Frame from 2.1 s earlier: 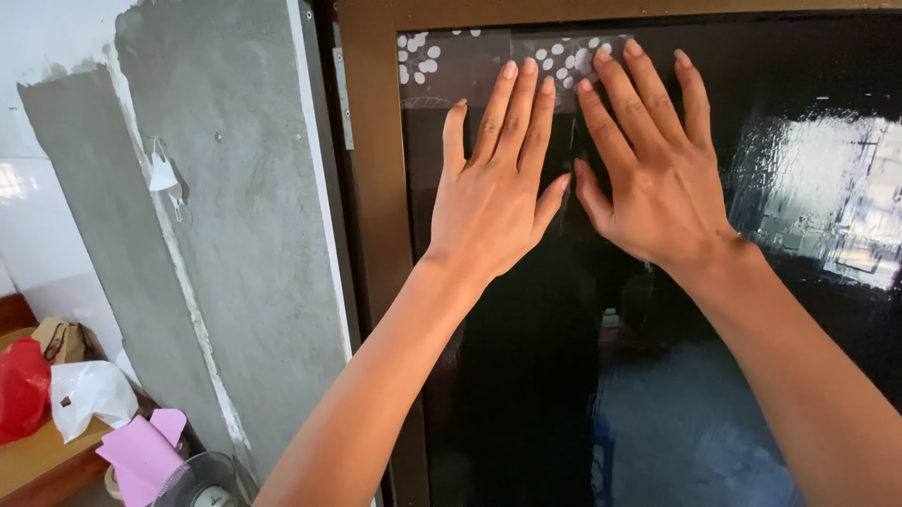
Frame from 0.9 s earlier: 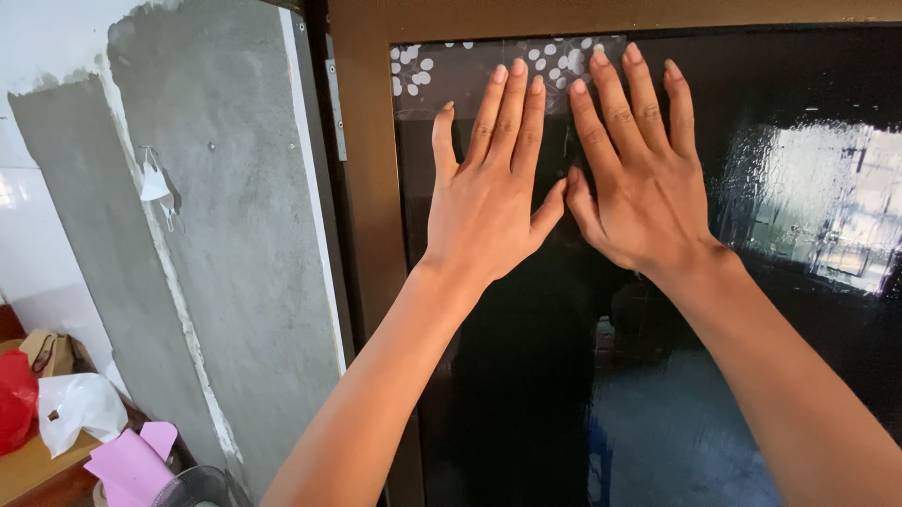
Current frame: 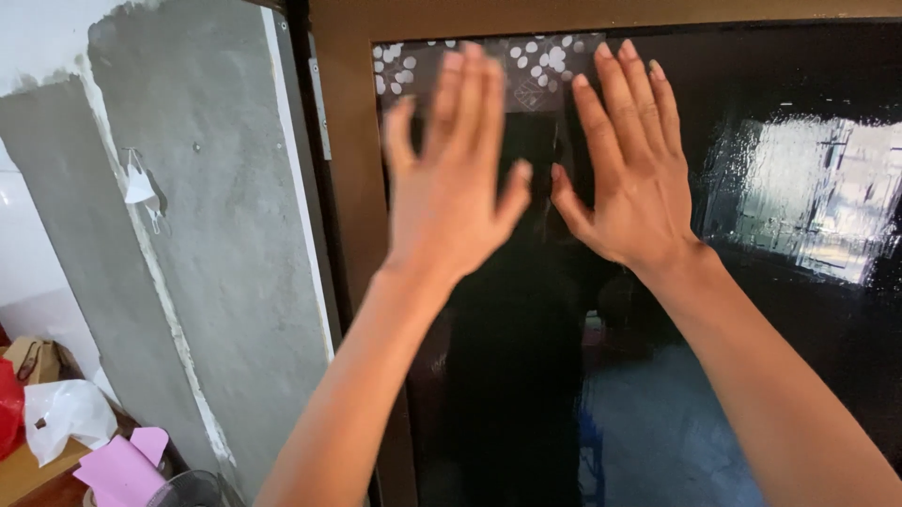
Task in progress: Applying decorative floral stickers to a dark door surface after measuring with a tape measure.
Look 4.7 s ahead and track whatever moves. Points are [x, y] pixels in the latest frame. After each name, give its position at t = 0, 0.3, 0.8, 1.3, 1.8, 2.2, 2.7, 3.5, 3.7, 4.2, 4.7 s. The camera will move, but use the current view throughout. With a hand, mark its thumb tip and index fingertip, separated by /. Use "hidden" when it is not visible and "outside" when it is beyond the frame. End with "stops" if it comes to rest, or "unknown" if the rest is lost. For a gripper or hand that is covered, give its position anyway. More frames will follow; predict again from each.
left hand: [525, 161]/[489, 66] [450, 158]/[452, 91] [455, 135]/[479, 72] [461, 140]/[461, 71] [473, 153]/[476, 87] [501, 154]/[502, 87] [498, 153]/[501, 86] [540, 328]/[534, 265] outside unknown
right hand: [553, 161]/[577, 78] [555, 157]/[572, 85] [555, 157]/[566, 90] [552, 159]/[564, 91] [556, 160]/[568, 93] [553, 160]/[566, 93] [555, 159]/[569, 93] [634, 337]/[643, 274] outside unknown

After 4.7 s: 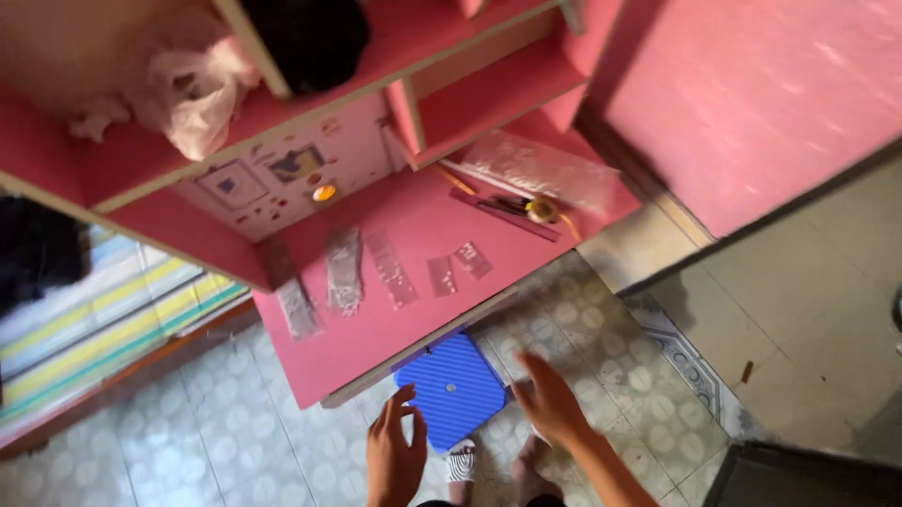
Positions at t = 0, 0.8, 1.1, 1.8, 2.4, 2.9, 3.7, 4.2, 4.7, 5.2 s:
translucent floral sticker: [472, 259] [502, 288] [765, 372] hidden hidden hidden hidden hidden hidden hidden
left hand: [417, 413]/[413, 388] [471, 399]/[466, 384] [705, 364]/[703, 355] unknown
right hand: [513, 384]/[513, 353] [514, 306]/[518, 303] [769, 402]/[778, 420] unknown

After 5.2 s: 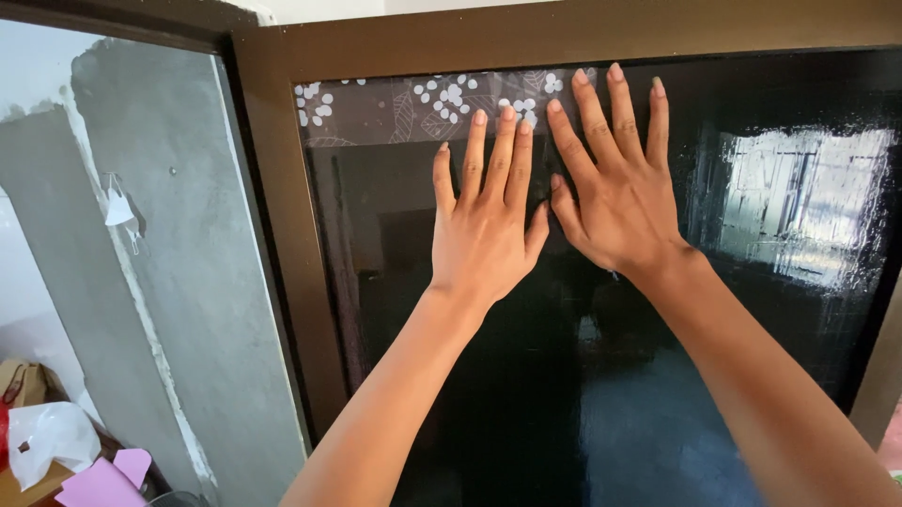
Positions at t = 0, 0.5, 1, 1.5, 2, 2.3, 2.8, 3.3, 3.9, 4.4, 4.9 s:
left hand: [546, 200]/[526, 126] [546, 199]/[527, 124] [542, 201]/[521, 126] [498, 182]/[493, 119] [523, 172]/[522, 123] [542, 182]/[589, 98] [538, 194]/[587, 91] outside unknown
right hand: [553, 173]/[550, 103] [552, 172]/[550, 102] [556, 171]/[568, 98] [566, 169]/[575, 111] [589, 170]/[595, 125] [639, 256]/[634, 224] [823, 464]/[805, 434] outside unknown

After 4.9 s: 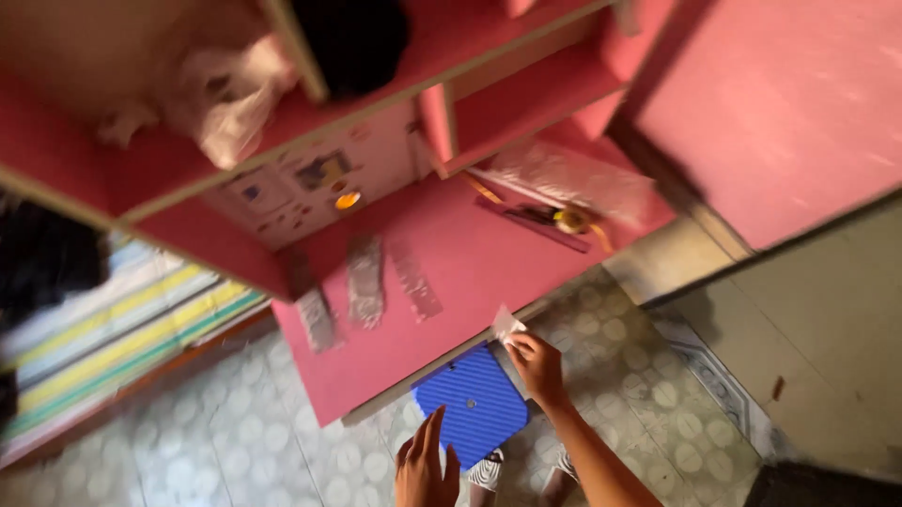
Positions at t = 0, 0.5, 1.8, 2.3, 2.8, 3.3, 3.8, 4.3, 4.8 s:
translucent leaf-pattern sticker: [506, 325] outside hidden hidden hidden hidden hidden hidden hidden
left hand: [449, 447]/[441, 406] outside unknown
right hand: [507, 345]/[508, 338] outside unknown

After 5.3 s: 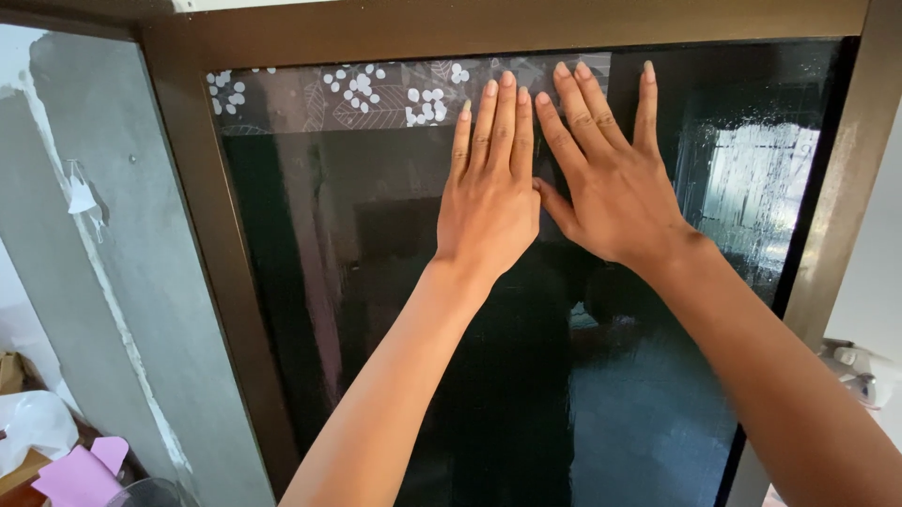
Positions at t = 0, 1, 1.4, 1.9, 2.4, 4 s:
left hand: [528, 169]/[527, 96] [513, 179]/[530, 116] [512, 205]/[526, 127] outside unknown
right hand: [527, 175]/[533, 95] [570, 181]/[587, 112] [574, 200]/[592, 130] outside outside unknown

